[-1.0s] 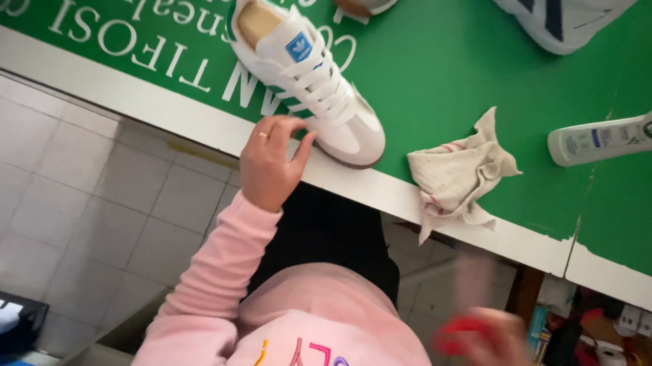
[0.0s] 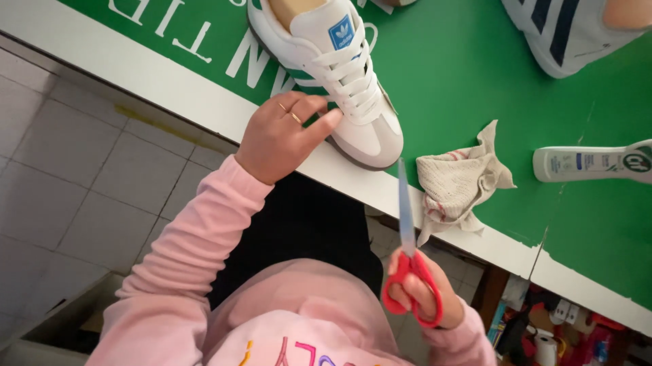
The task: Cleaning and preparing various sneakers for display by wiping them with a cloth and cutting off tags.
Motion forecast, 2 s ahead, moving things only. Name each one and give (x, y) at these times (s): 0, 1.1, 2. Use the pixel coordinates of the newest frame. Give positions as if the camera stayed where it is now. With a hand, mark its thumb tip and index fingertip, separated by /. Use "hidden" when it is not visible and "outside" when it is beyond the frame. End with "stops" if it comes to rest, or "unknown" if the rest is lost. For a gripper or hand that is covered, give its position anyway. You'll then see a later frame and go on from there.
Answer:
red-handled scissors: (409, 254) (380, 204) (368, 214)
left hand: (321, 123)/(334, 112) (333, 95)/(335, 69) (322, 92)/(287, 37)
right hand: (404, 290)/(388, 274) (369, 225)/(371, 222) (373, 230)/(357, 230)

